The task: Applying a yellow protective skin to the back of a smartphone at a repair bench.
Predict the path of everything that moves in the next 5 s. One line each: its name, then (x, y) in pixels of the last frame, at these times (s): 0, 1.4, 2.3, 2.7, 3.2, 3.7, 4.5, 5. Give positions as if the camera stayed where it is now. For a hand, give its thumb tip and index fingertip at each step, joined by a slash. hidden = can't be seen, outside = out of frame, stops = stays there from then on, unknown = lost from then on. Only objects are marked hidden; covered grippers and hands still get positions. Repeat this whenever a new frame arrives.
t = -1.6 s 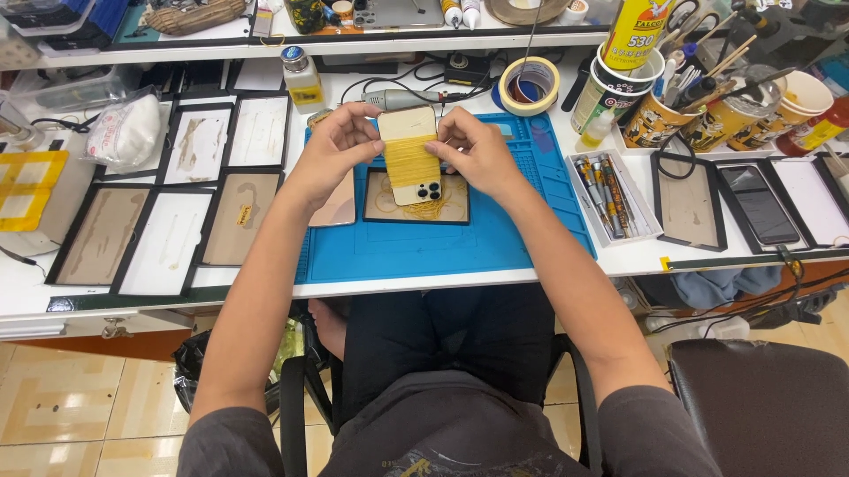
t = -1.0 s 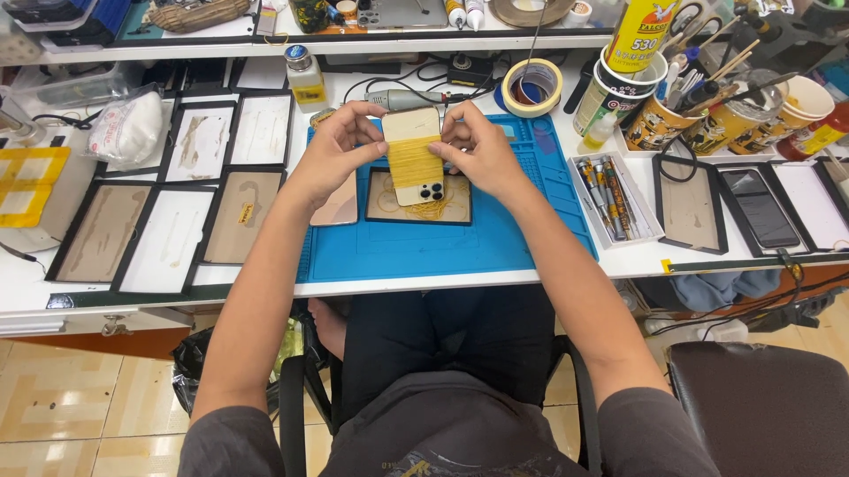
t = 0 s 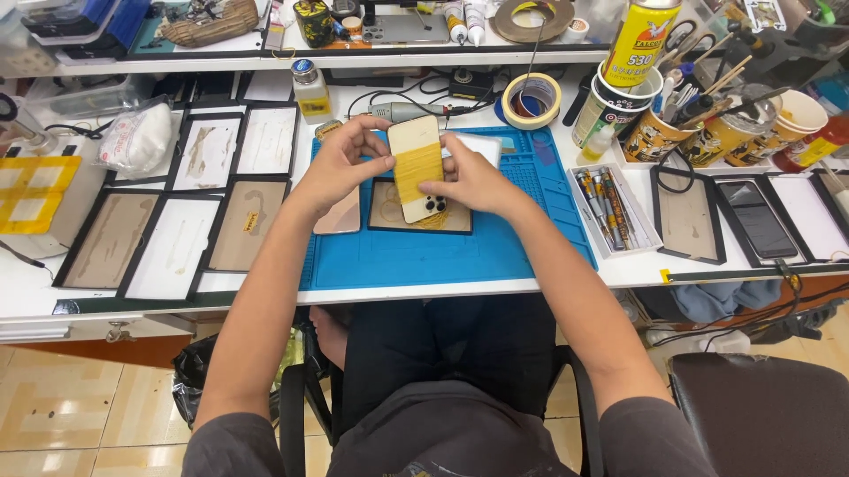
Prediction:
gold smartphone wrapped in yellow rubber bands: (418, 168) (440, 210) (462, 161) (447, 227) (445, 203) (439, 170) (430, 216) (440, 228)
yellow rubber band: hidden (403, 155) (419, 146) (417, 216) (419, 184) (421, 144) (430, 190) (438, 200)
left hand: (396, 163)/(392, 126) (401, 161)/(405, 155) (402, 155)/(386, 189) (412, 160)/(392, 202) (410, 187)/(422, 170) (400, 154)/(410, 132) (400, 191)/(393, 187) (419, 219)/(399, 198)
right hand: (416, 187)/(426, 154) (423, 176)/(409, 150) (467, 125)/(460, 121) (420, 201)/(413, 197) (426, 167)/(416, 160) (444, 137)/(439, 122) (446, 203)/(456, 180) (458, 217)/(475, 185)

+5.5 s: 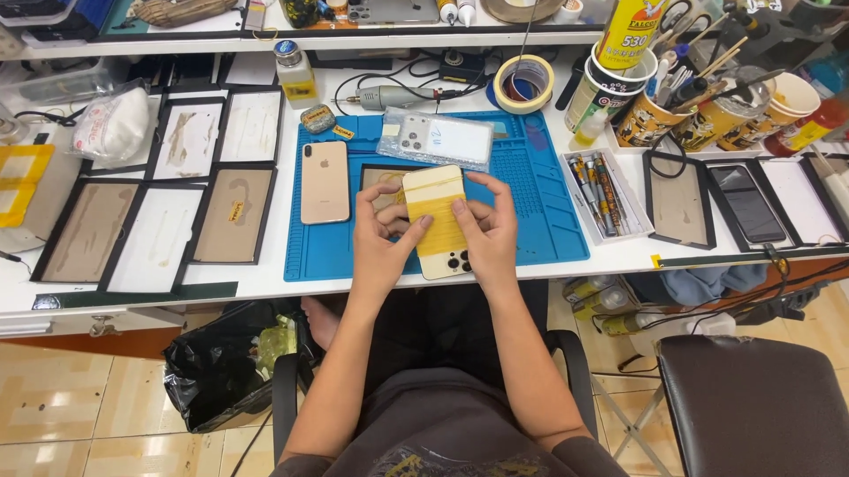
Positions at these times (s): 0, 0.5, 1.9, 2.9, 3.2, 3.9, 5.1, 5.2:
gold smartphone wrapped in yellow rubber bands: (438, 223) (440, 223) (440, 226) (440, 226) (440, 226) (435, 229) (408, 209) (410, 209)
left hand: (431, 219)/(398, 188) (430, 217)/(399, 189) (428, 219)/(401, 201) (428, 220)/(401, 205) (428, 218)/(404, 203) (412, 208)/(406, 194) (375, 200)/(353, 180) (381, 198)/(355, 175)
right hand: (458, 202)/(471, 178) (460, 202)/(470, 178) (458, 203)/(471, 192) (457, 203)/(471, 195) (455, 202)/(469, 192) (450, 207)/(461, 188) (434, 218)/(436, 181) (436, 217)/(440, 180)

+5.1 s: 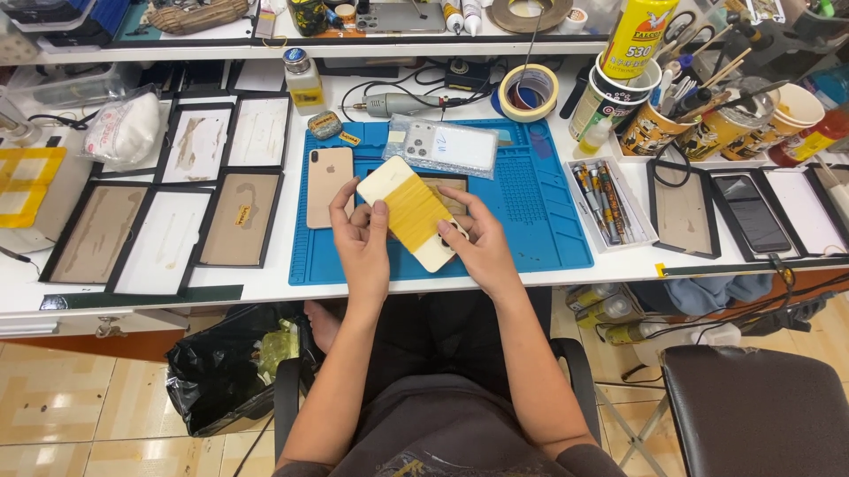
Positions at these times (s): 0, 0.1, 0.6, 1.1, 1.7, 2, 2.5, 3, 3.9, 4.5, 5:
gold smartphone wrapped in yellow rubber bands: (413, 215) (415, 215) (438, 211) (445, 205) (445, 200) (462, 205) (453, 212) (449, 206) (458, 202) stops
left hand: (380, 205)/(359, 185) (385, 204)/(361, 180) (405, 211)/(381, 186) (418, 215)/(395, 189) (437, 224)/(418, 193) (435, 225)/(425, 202) (354, 420)/(359, 410) (400, 453)/outside (398, 446)/(415, 456) unknown
right hand: (438, 223)/(440, 187) (441, 223)/(445, 186) (472, 202)/(490, 179) (491, 197)/(497, 174) (450, 210)/(460, 177) (473, 206)/(505, 171) (462, 201)/(455, 194) (445, 211)/(452, 191) (442, 205)/(451, 196) (457, 199)/(451, 205) (414, 230)/(421, 234)

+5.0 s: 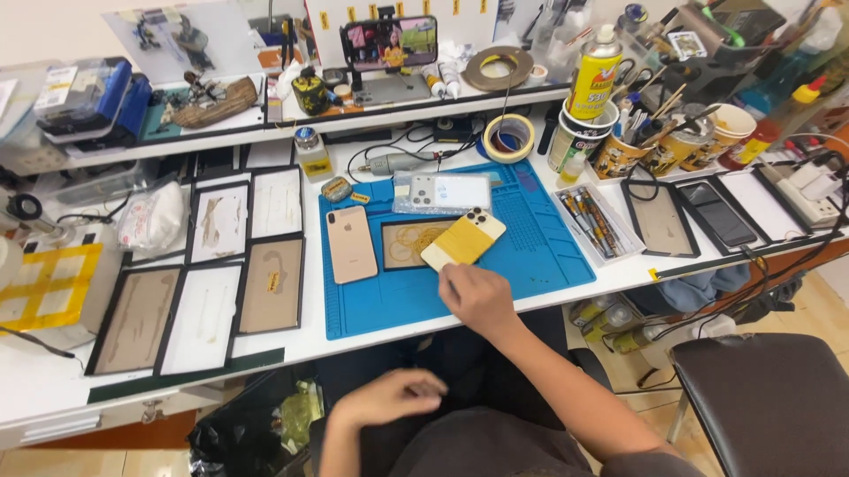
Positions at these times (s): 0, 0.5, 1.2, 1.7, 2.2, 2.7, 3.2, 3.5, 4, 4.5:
left hand: (437, 401)/(440, 392) (438, 319)/(434, 306) (424, 336)/(416, 318) unknown
right hand: (443, 271)/(449, 274) (440, 278)/(453, 293) (508, 375)/(513, 376) (594, 382)/(613, 366) (590, 366)/(609, 361) (589, 351)/(605, 345) (580, 346)/(599, 338) (585, 356)/(601, 358) (500, 306)/(483, 302) (470, 191)/(470, 187)

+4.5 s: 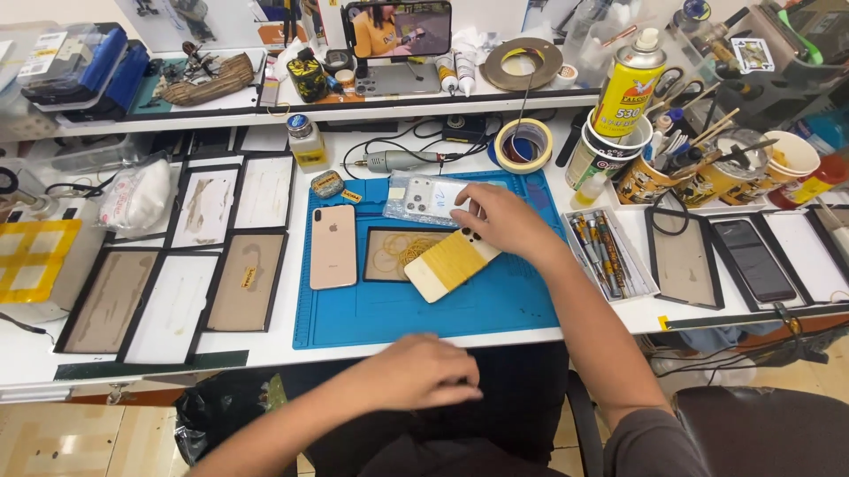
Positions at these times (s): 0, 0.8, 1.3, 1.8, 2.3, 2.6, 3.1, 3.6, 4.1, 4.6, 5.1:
gold smartphone wrapped in yellow rubber bands: (452, 261) (456, 243) (432, 175) (439, 190) (440, 206) (425, 247) (433, 236) (456, 200) (436, 276) (439, 224) (422, 216)
yellow rubber band: hidden hidden hidden hidden (397, 224) (391, 201) (405, 207) (413, 186) (400, 264) (417, 205) (402, 189)
left hand: (478, 399)/(469, 388) (437, 285)/(438, 229) (378, 175)/(348, 153) (422, 265)/(420, 260) (398, 217)/(399, 211) (386, 198)/(388, 194) (393, 209)/(390, 205) (388, 196)/(389, 221) (409, 214)/(407, 245) (399, 218)/(409, 197) (381, 200)/(380, 182)
right hand: (454, 216)/(457, 208) (465, 189)/(458, 205) (429, 189)/(423, 161) (441, 172)/(432, 175) (439, 179)/(434, 192) (408, 225)/(400, 197) (416, 213)/(410, 198) (452, 171)/(447, 162) (404, 259)/(401, 254) (429, 198)/(425, 184) (422, 204)/(423, 168)

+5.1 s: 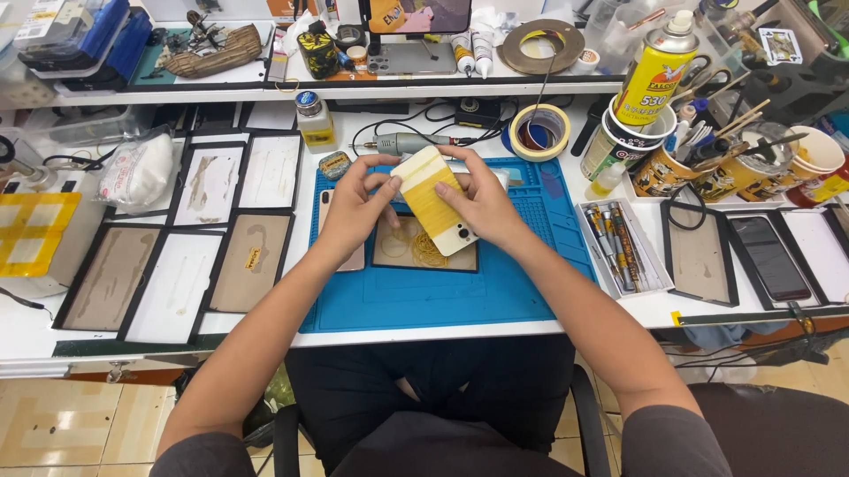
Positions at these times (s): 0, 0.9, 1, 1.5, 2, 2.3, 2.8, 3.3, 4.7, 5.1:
gold smartphone wrapped in yellow rubber bands: (435, 200) (436, 203) (437, 203) (438, 204) (438, 203) (451, 183) (451, 184) (454, 182) (452, 182) (446, 190)
yellow rubber band: (419, 170) (418, 175) (419, 176) (421, 177) (424, 174) (443, 152) (442, 152) (445, 152) hidden hidden
left hand: (398, 180)/(397, 161) (398, 175)/(408, 179) (400, 175)/(409, 180) (400, 176)/(409, 181) (401, 180)/(391, 160) (410, 194)/(400, 166) (411, 198)/(405, 161) (413, 206)/(411, 165) (416, 209)/(409, 171) (428, 247)/(426, 233)
right hand: (440, 186)/(441, 149) (437, 192)/(444, 163) (437, 190)/(445, 165) (437, 192)/(449, 169) (441, 185)/(455, 164) (461, 163)/(478, 143) (461, 163)/(478, 143) (465, 161)/(482, 143) (464, 163)/(480, 143) (457, 171)/(474, 151)

